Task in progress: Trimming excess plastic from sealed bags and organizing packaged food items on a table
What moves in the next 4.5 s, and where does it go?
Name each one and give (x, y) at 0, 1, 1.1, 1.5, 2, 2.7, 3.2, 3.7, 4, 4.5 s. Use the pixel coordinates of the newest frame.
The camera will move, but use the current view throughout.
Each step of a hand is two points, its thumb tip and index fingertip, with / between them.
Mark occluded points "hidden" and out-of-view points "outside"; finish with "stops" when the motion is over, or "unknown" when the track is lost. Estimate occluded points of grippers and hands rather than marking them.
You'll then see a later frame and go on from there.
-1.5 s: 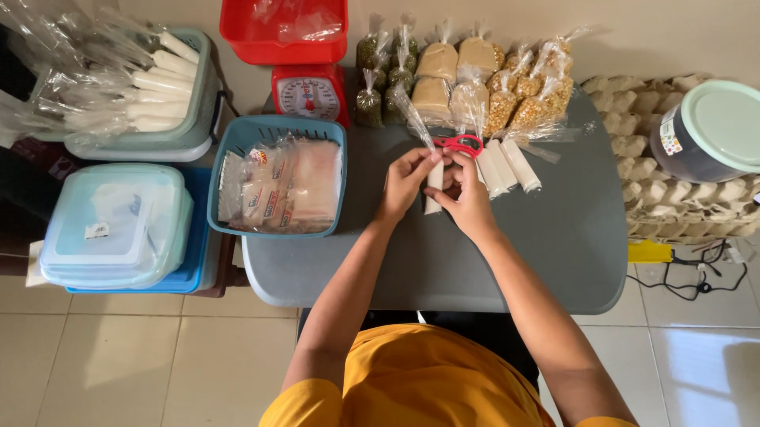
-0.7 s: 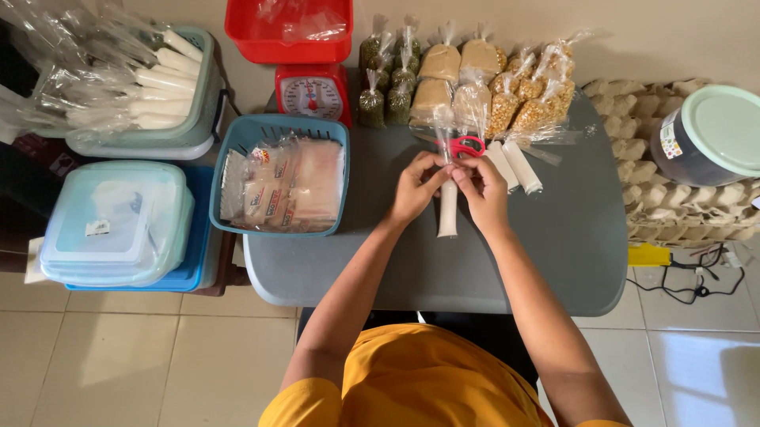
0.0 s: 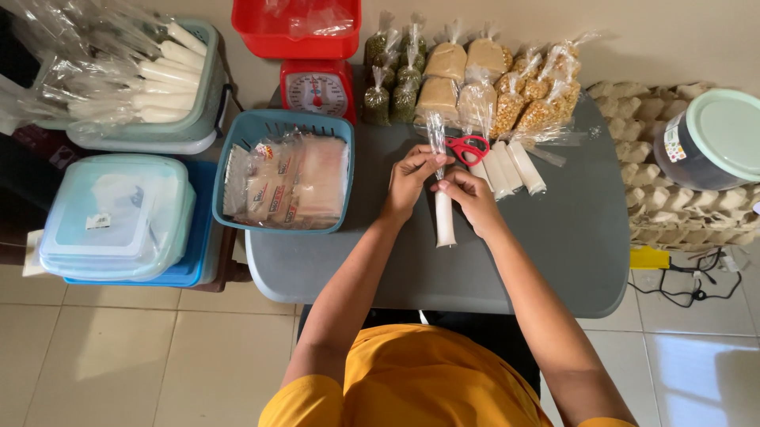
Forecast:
slim plastic bag of white powder: (444, 218) (443, 219) (444, 217) (442, 213) (429, 213) (436, 212) (434, 207) (432, 170) (441, 160) (436, 160)
left hand: (444, 155)/(449, 157) (449, 156)/(451, 156) (452, 164)/(451, 151) (468, 188)/(461, 163) (462, 194)/(468, 186) (466, 186)/(471, 195) (462, 185)/(465, 175) (433, 146)/(424, 129) (454, 170)/(423, 124) (437, 154)/(434, 126)
right hand: (436, 178)/(436, 186) (431, 183)/(431, 185) (444, 181)/(442, 180) (461, 167)/(464, 175) (510, 151)/(509, 153) (522, 145)/(522, 146) (537, 145)/(527, 131) (426, 193)/(427, 175) (435, 182)/(436, 173) (447, 177)/(446, 160)

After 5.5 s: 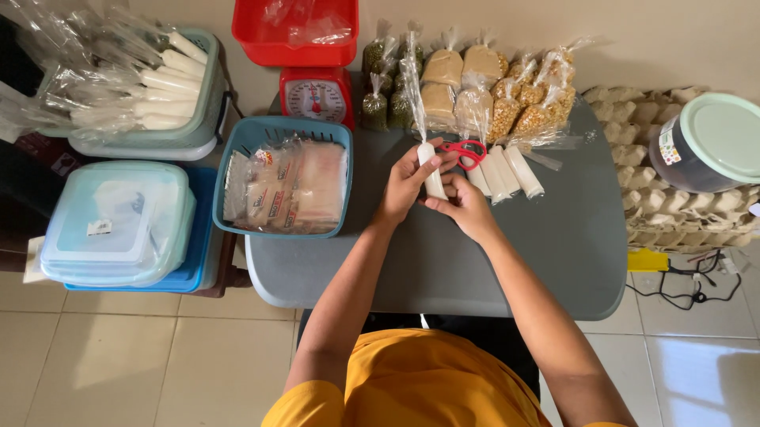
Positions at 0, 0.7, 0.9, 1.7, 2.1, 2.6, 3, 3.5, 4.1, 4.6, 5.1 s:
slim plastic bag of white powder: (431, 173) (428, 176) (426, 176) (428, 193) (429, 203) (433, 221) (432, 217) stops
red-handled scissors: (461, 151) (461, 151) (461, 151) (458, 151) (458, 152) (491, 141) (476, 158) (467, 151) (471, 150) (470, 149) (477, 149)
clear plastic offcut: hidden hidden hidden hidden hidden hidden hidden hidden (423, 132) (422, 144) (368, 4)
left hand: (440, 159)/(442, 137) (429, 149)/(439, 140) (420, 146)/(431, 144) (442, 164)/(438, 146) (440, 168)/(448, 157) (448, 183)/(445, 140) (422, 146)/(442, 135) (422, 146)/(443, 136) (426, 150)/(431, 138) (430, 155)/(429, 147) (378, 39)/(372, 2)
right hand: (425, 202)/(432, 182) (423, 203)/(429, 186) (423, 200)/(425, 182) (471, 164)/(471, 159) (472, 165)/(476, 153) (503, 156)/(507, 142) (491, 166)/(489, 154) (482, 157)/(477, 150) (488, 158)/(489, 147) (478, 163)/(477, 156) (457, 179)/(458, 179)

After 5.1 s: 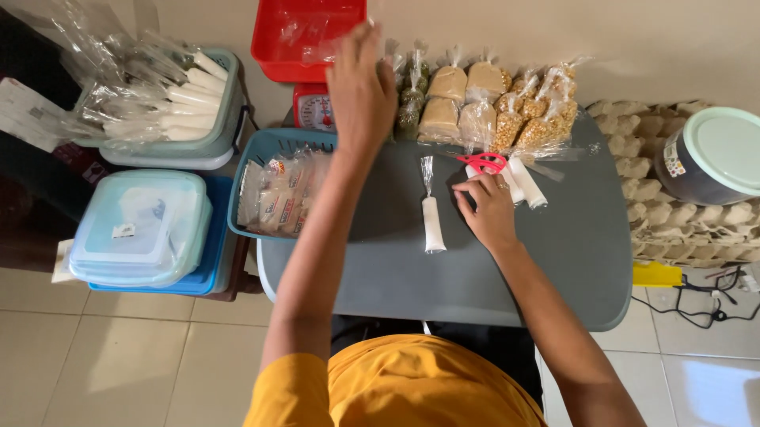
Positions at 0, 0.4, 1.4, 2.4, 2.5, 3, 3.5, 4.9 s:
slim plastic bag of white powder: (432, 224) (432, 224) (452, 192) hidden hidden hidden (433, 190) (428, 195)
clear plastic offcut: (373, 26) outside hidden hidden hidden hidden hidden hidden
left hand: (382, 57)/(376, 24) (327, 16)/(331, 17) (447, 167)/(434, 149) (446, 195)/(428, 161) (451, 197)/(434, 162) (449, 197)/(426, 163) (444, 193)/(431, 167) (435, 177)/(413, 155)

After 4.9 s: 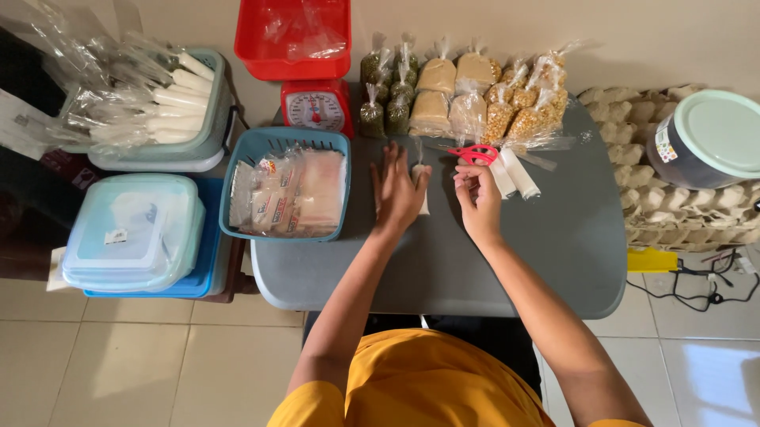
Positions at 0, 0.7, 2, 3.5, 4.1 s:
slim plastic bag of white powder: (422, 190) (430, 175) (424, 166) hidden hidden
left hand: (427, 172)/(405, 150) (441, 177)/(429, 159) (429, 170)/(411, 151) (179, 96)/(94, 81) (211, 87)/(200, 75)
right hand: (460, 180)/(458, 169) (433, 194)/(446, 173) (435, 190)/(434, 179) (433, 195)/(425, 192) (438, 193)/(433, 189)

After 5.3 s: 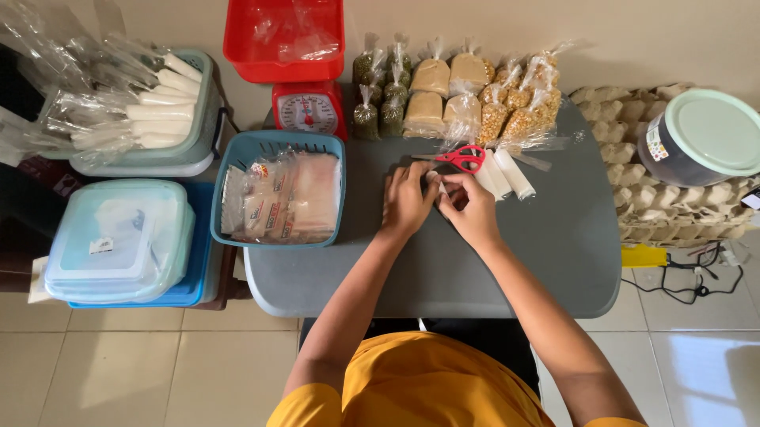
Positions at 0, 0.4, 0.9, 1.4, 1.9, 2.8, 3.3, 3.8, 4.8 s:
slim plastic bag of white powder: (436, 185) (438, 188) (445, 201) (438, 218) (435, 220) (432, 203) (422, 194) (425, 194) (431, 193)
left hand: (436, 181)/(430, 169) (440, 174)/(438, 158) (455, 198)/(454, 163) (443, 173)/(452, 173) (435, 165)/(445, 166) (415, 158)/(429, 152) (401, 154)/(374, 126) (397, 155)/(384, 131) (400, 157)/(398, 139)
right hand: (443, 197)/(445, 180) (444, 196)/(454, 176) (453, 180)/(453, 174) (437, 188)/(434, 189) (426, 193)/(427, 196) (419, 200)/(422, 188) (427, 193)/(431, 190) (412, 205)/(419, 168) (423, 192)/(435, 176)

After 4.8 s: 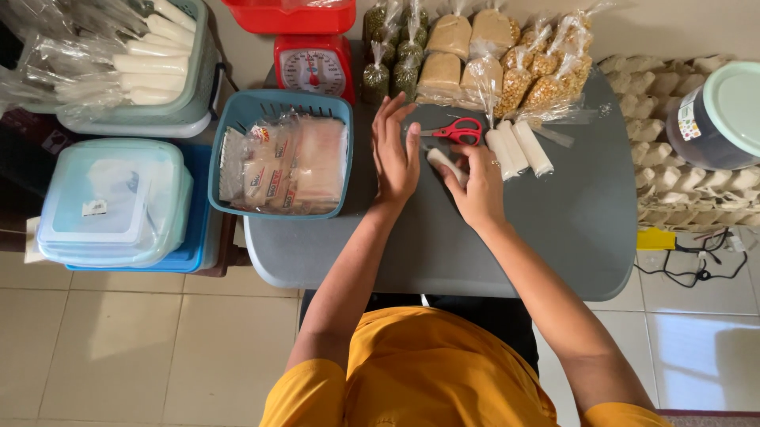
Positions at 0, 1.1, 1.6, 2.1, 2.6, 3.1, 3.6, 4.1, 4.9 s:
slim plastic bag of white powder: (446, 167) (440, 180) (435, 188) stops
red-handled scissors: (452, 132) (452, 132) (452, 132) (452, 132) (453, 133) (473, 114) (473, 119) (466, 117) (457, 139)
left hand: (417, 125)/(415, 106) (429, 146)/(428, 140) (420, 127)/(437, 124) (430, 140)/(438, 118) (430, 141)/(441, 129) (413, 126)/(426, 107) (412, 120)/(433, 105) (414, 119)/(435, 105) (416, 123)/(421, 117)
right hand: (438, 166)/(453, 149) (426, 185)/(437, 156) (428, 191)/(436, 170) (428, 186)/(440, 161) (465, 139)/(469, 132) (491, 127)/(493, 114) (486, 132)/(490, 113) (478, 128)/(480, 115) (464, 154)/(465, 140)

